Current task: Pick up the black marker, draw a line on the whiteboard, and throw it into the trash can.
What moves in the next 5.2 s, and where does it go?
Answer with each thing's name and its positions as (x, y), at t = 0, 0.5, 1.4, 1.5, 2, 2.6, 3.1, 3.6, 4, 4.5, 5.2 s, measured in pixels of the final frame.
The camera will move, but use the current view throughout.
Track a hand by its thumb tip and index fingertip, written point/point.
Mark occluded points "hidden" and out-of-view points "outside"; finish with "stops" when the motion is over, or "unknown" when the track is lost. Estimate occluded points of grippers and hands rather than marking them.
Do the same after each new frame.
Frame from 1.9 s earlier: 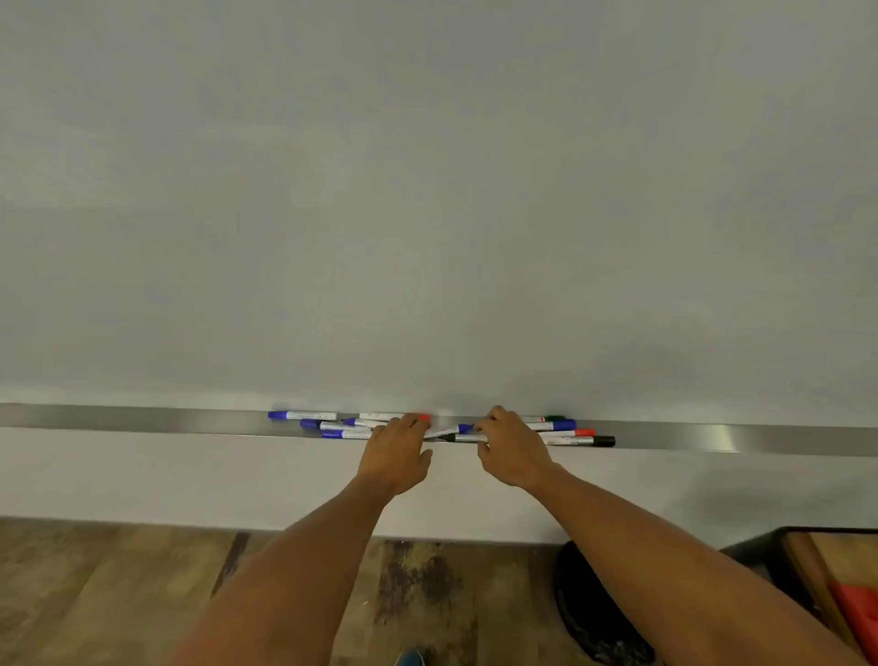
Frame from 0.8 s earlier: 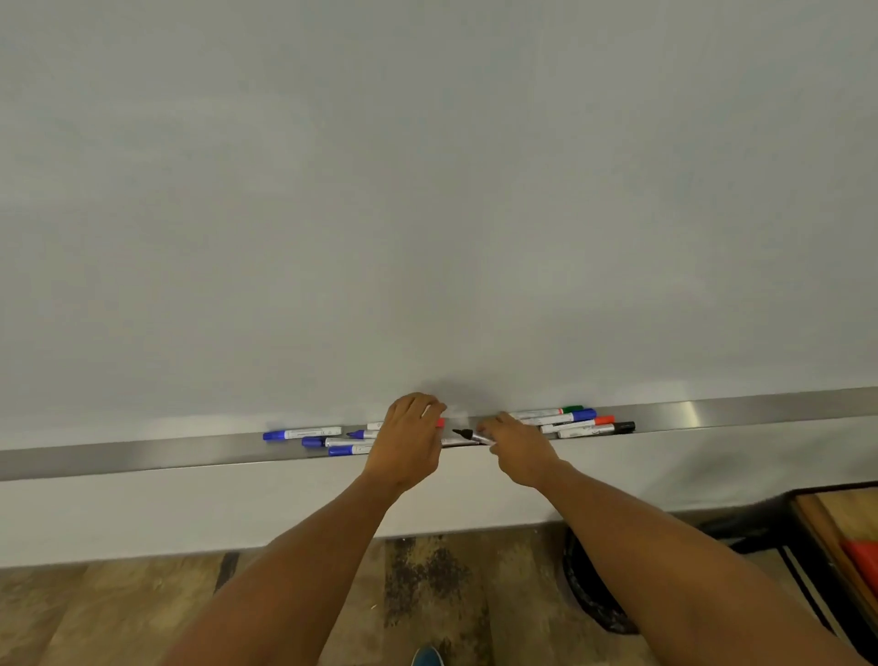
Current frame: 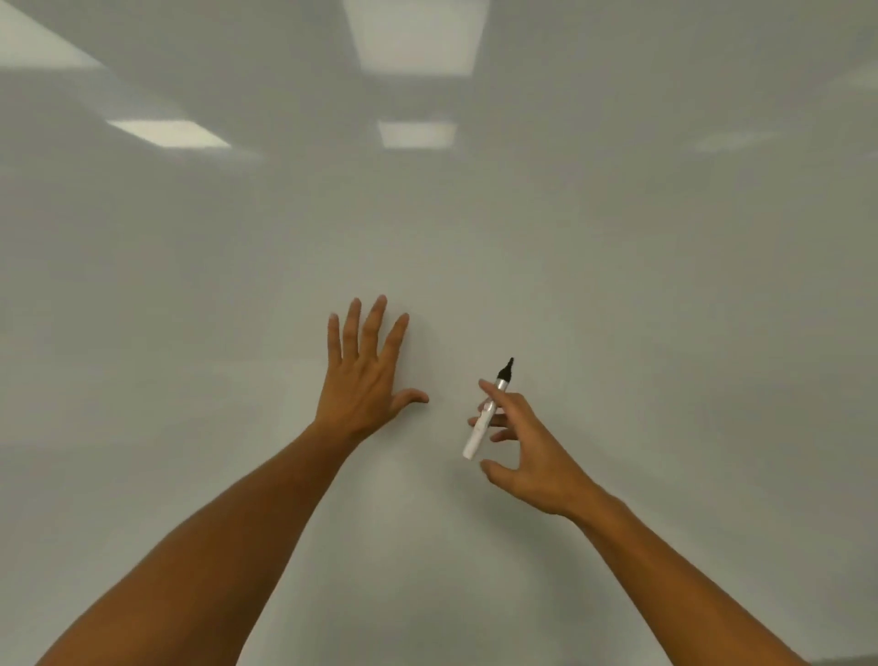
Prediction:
black marker without cap: (488, 409) (511, 305) (485, 385) (505, 391) (507, 438) (558, 530) (623, 664) outside outside outside outside
left hand: (428, 392)/(395, 310) (430, 358)/(391, 276) (429, 360)/(391, 281) (429, 359)/(391, 281) (431, 361)/(392, 285) (467, 450)/(443, 390) (569, 640)/(542, 568) outside outside outside outside
right hand: (478, 453)/(476, 380) (503, 295)/(496, 284) (487, 381)/(470, 361) (502, 386)/(485, 368) (501, 439)/(484, 424) (550, 547)/(542, 540) outside outside outside outside outside

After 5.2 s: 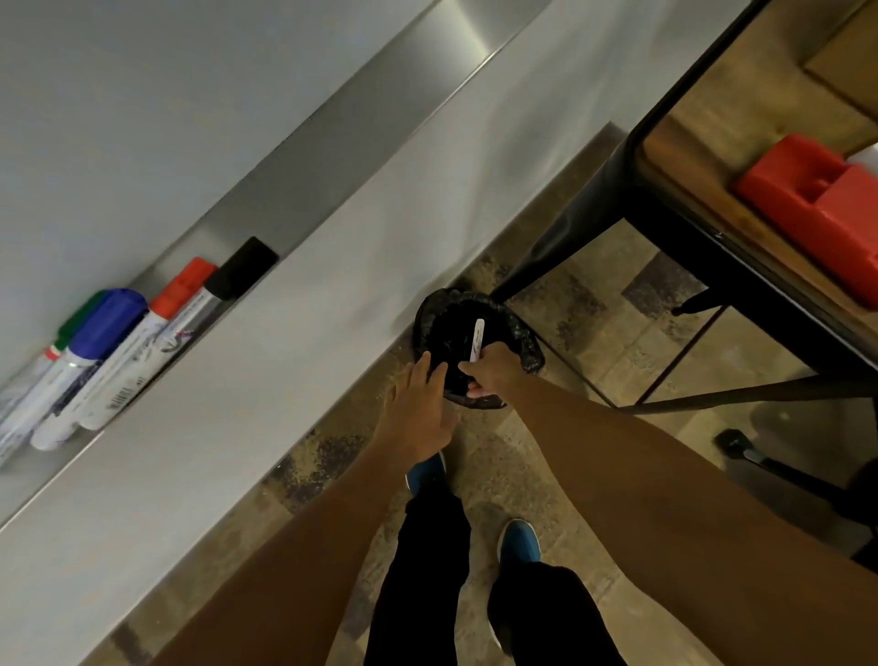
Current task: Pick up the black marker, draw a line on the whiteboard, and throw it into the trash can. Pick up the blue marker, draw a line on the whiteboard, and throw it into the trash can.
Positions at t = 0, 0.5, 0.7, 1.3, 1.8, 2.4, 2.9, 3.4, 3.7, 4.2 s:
black marker without cap: (475, 353) (451, 355) (451, 355) (451, 355) hidden hidden hidden hidden hidden hidden
left hand: (455, 409)/(441, 357) (440, 420)/(420, 357) (416, 430)/(382, 356) (163, 620)/(23, 513) outside outside outside unknown
right hand: (463, 369)/(477, 372) (479, 389)/(483, 382) (455, 380)/(459, 367) (261, 452)/(282, 400) outside outside outside unknown

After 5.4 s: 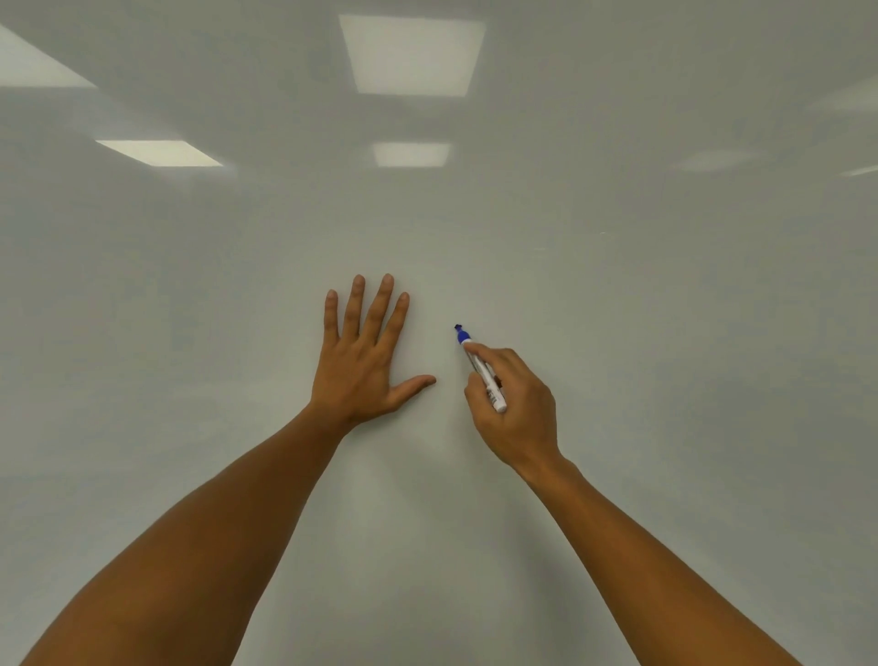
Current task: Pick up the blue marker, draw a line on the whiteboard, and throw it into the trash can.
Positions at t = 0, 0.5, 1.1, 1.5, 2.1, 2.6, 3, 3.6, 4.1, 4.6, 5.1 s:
blue marker without cap: (480, 368) (491, 429) (500, 485) (489, 500) (536, 561) outside outside outside outside outside outside
left hand: (431, 372)/(398, 292) (430, 371)/(397, 291) (430, 371)/(399, 293) (431, 373)/(400, 303) (464, 498)/(437, 432) outside/(546, 604) outside outside outside outside outside
right hand: (478, 376)/(476, 343) (488, 439)/(484, 405) (499, 496)/(492, 463) (492, 510)/(479, 489) (553, 578)/(547, 581) outside outside outside outside outside outside

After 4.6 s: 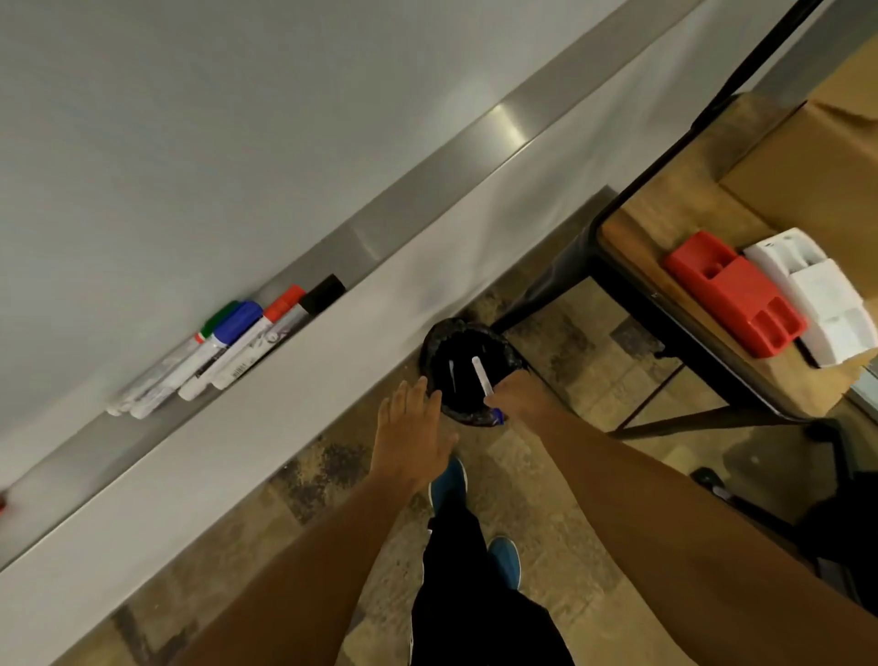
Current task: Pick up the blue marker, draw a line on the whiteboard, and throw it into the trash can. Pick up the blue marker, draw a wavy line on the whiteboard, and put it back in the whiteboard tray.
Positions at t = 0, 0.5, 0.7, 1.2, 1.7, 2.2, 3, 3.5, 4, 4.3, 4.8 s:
blue marker without cap: (487, 389) (464, 357) (464, 357) (464, 357) (464, 357) (464, 357) (464, 357) (464, 357) hidden hidden hidden
blue marker with cap: (198, 360) (198, 360) (198, 360) (198, 360) (198, 360) (198, 360) (125, 369) outside hidden hidden hidden
left hand: (452, 429)/(433, 387) (448, 435)/(426, 390) (445, 426)/(422, 374) (378, 410)/(326, 349) (237, 439)/(173, 378) (177, 462)/(113, 406) (130, 496)/(54, 446) (17, 583)/(3, 548) outside unknown
right hand: (489, 400)/(504, 404) (499, 396)/(521, 364) (491, 390)/(496, 366) (394, 378)/(390, 355) (280, 319)/(269, 310) (230, 338)/(221, 319) (157, 374)/(136, 363) outside unknown

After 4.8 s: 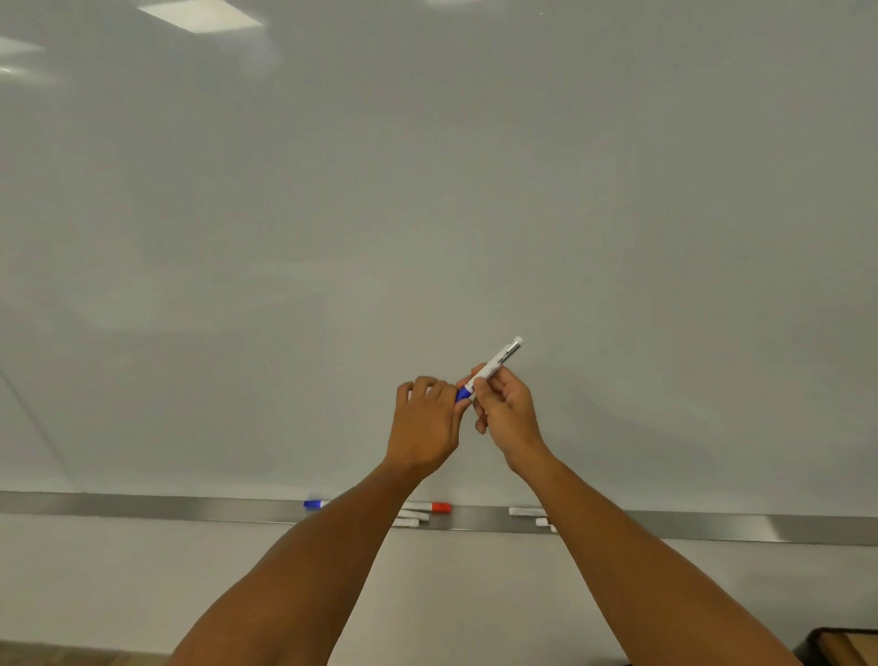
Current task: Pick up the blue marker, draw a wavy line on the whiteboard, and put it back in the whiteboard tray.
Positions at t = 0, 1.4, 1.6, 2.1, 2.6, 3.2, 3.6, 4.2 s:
blue marker with cap: (488, 369) (524, 132) (489, 177) (459, 199) (438, 204) (447, 277) (444, 306) (451, 309)
left hand: (459, 393)/(452, 396) (372, 241)/(355, 254) (366, 207)/(349, 224) (375, 207)/(357, 156) (383, 218)/(367, 165) (382, 216)/(367, 165) (383, 220)/(369, 167) (393, 268)/(380, 244)
right hand: (477, 376)/(470, 367) (497, 129)/(505, 142) (462, 160)/(482, 170) (450, 186)/(446, 176) (424, 203)/(431, 187) (441, 273)/(446, 260) (435, 304)/(438, 291) (453, 298)/(436, 292)

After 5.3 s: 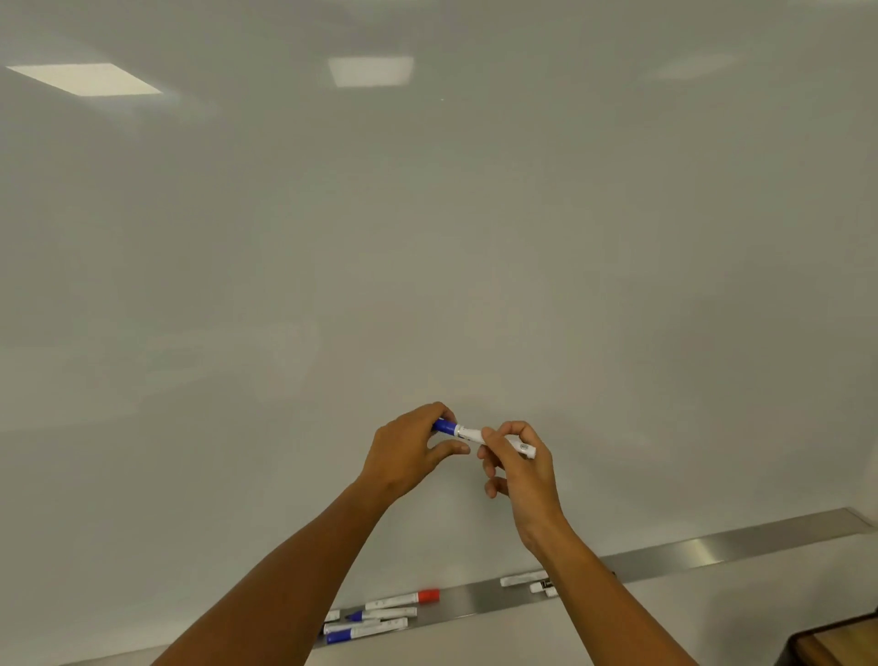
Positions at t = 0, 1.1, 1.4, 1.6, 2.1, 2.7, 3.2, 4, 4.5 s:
blue marker with cap: (483, 438) (652, 510) (700, 539) (725, 576) outside outside outside outside outside
left hand: (466, 438)/(452, 427) (604, 492)/(620, 511) (651, 518)/(664, 539) (671, 550)/(675, 564) (666, 638)/(664, 654) outside outside outside outside
right hand: (486, 434)/(486, 434) (671, 501)/(662, 508) (712, 523)/(704, 540) (735, 568)/(731, 575) outside outside outside outside outside

